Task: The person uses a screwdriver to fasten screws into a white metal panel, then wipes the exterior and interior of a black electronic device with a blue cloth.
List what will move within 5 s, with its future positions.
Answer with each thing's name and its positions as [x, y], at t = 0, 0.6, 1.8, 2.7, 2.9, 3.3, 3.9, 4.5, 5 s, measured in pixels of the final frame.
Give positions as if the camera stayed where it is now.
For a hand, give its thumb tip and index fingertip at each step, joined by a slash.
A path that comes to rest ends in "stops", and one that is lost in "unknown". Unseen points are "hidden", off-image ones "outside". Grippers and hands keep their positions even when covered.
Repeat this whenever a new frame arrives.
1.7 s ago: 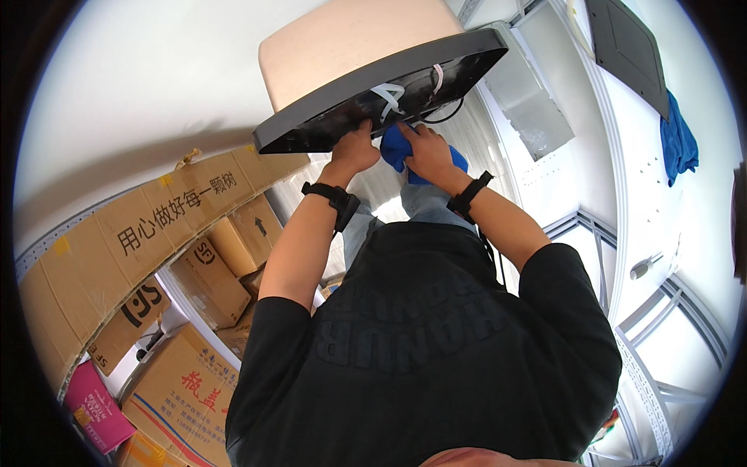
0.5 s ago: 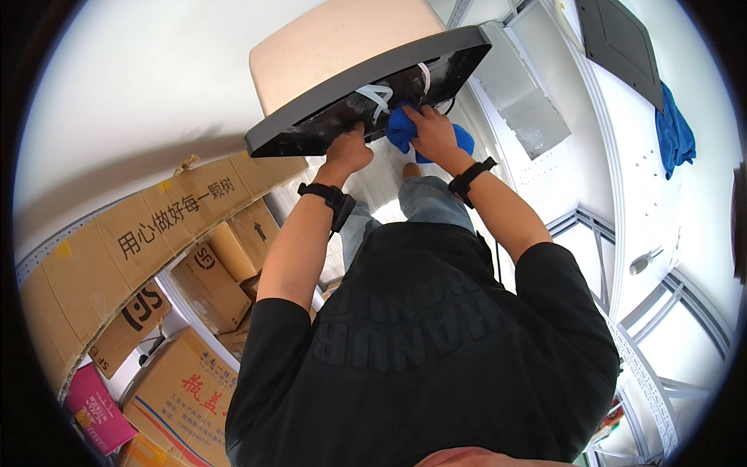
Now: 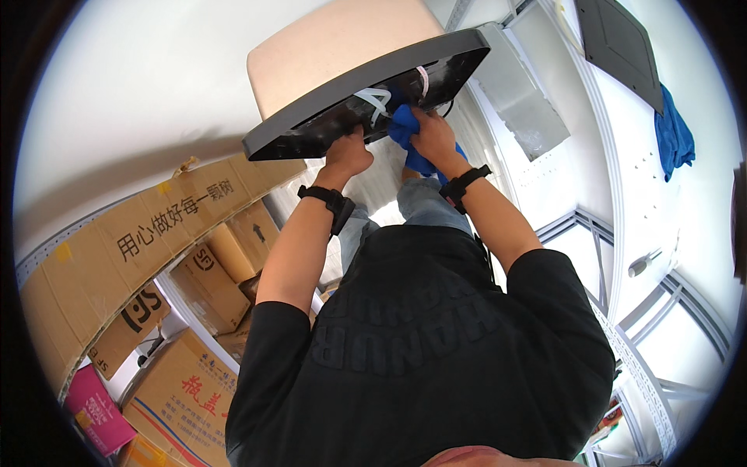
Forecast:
blue cleaning cloth: [410, 132] [431, 127] [424, 141] [434, 124] [432, 123] [435, 126] [430, 129] [366, 148] [348, 155]
left hand: [361, 152]/[359, 131] [361, 153]/[357, 129] [360, 154]/[355, 128] [407, 140]/[396, 110] [405, 140]/[397, 112] [404, 134]/[397, 112] [407, 137]/[411, 108] [329, 170]/[322, 143] [332, 171]/[317, 145]
right hand: [415, 135]/[412, 107] [437, 127]/[434, 99] [431, 148]/[426, 117] [442, 130]/[441, 99] [440, 130]/[439, 98] [443, 135]/[442, 101] [437, 138]/[436, 104] [375, 151]/[371, 135] [355, 152]/[346, 143]

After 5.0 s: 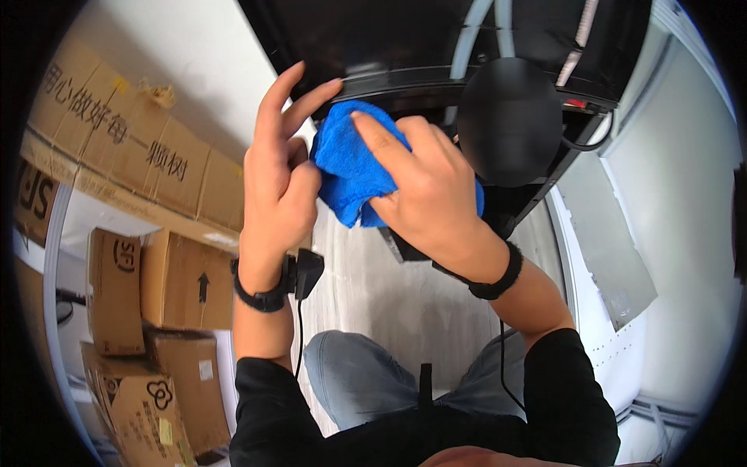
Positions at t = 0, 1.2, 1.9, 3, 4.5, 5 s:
blue cleaning cloth: [362, 163] [543, 154] [563, 153] [535, 205] [383, 229] [404, 212]
left hand: [305, 171]/[304, 69] [491, 130]/[524, 93] [522, 128]/[538, 115] [530, 128]/[543, 113] [337, 212]/[359, 192] [376, 216]/[380, 190]
right hand: [379, 176]/[369, 114] [549, 172]/[573, 125] [571, 176]/[591, 122] [545, 227]/[558, 181] [397, 241]/[384, 206] [418, 227]/[415, 186]

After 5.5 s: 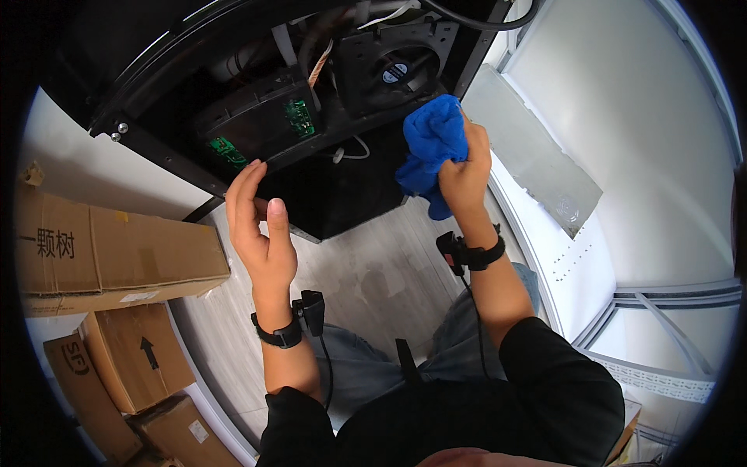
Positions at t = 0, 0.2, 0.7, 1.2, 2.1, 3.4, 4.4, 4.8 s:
blue cleaning cloth: [433, 149] [381, 157] [405, 152] [332, 181] [325, 238] [329, 158] [304, 148] [284, 167]
left hand: [275, 194]/[263, 165] [266, 191]/[258, 163] [253, 189]/[247, 164] [218, 217]/[221, 200] [253, 209]/[250, 194] [256, 221]/[239, 198] [215, 169]/[202, 91] [209, 180]/[201, 91]
right hand: [448, 158]/[450, 111] [408, 176]/[401, 119] [429, 162]/[427, 109] [361, 185]/[336, 133] [323, 238]/[298, 225] [351, 182]/[341, 119] [329, 157]/[303, 92] [310, 173]/[276, 106]

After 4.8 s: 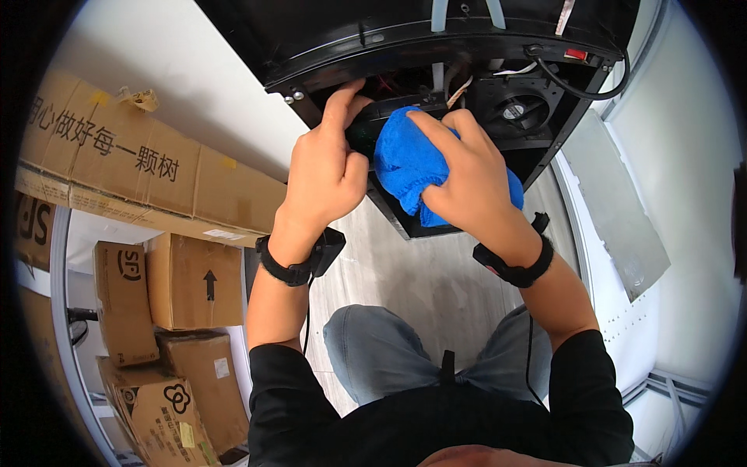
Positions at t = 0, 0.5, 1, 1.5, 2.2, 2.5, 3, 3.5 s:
blue cleaning cloth: [412, 163] [401, 166] [393, 165] [390, 164] [382, 178] [414, 177] [417, 163] [462, 175]
left hand: [348, 156]/[356, 83] [339, 156]/[354, 79] [351, 146]/[357, 77] [377, 142]/[355, 78] [374, 131]/[363, 84] [378, 129]/[364, 91] [380, 127]/[364, 94] [390, 134]/[370, 101]
right hand: [431, 175]/[416, 113] [420, 174]/[400, 112] [405, 177]/[386, 119] [399, 173]/[384, 120] [393, 192]/[380, 140] [428, 189]/[421, 135] [429, 177]/[425, 123] [472, 184]/[480, 133]

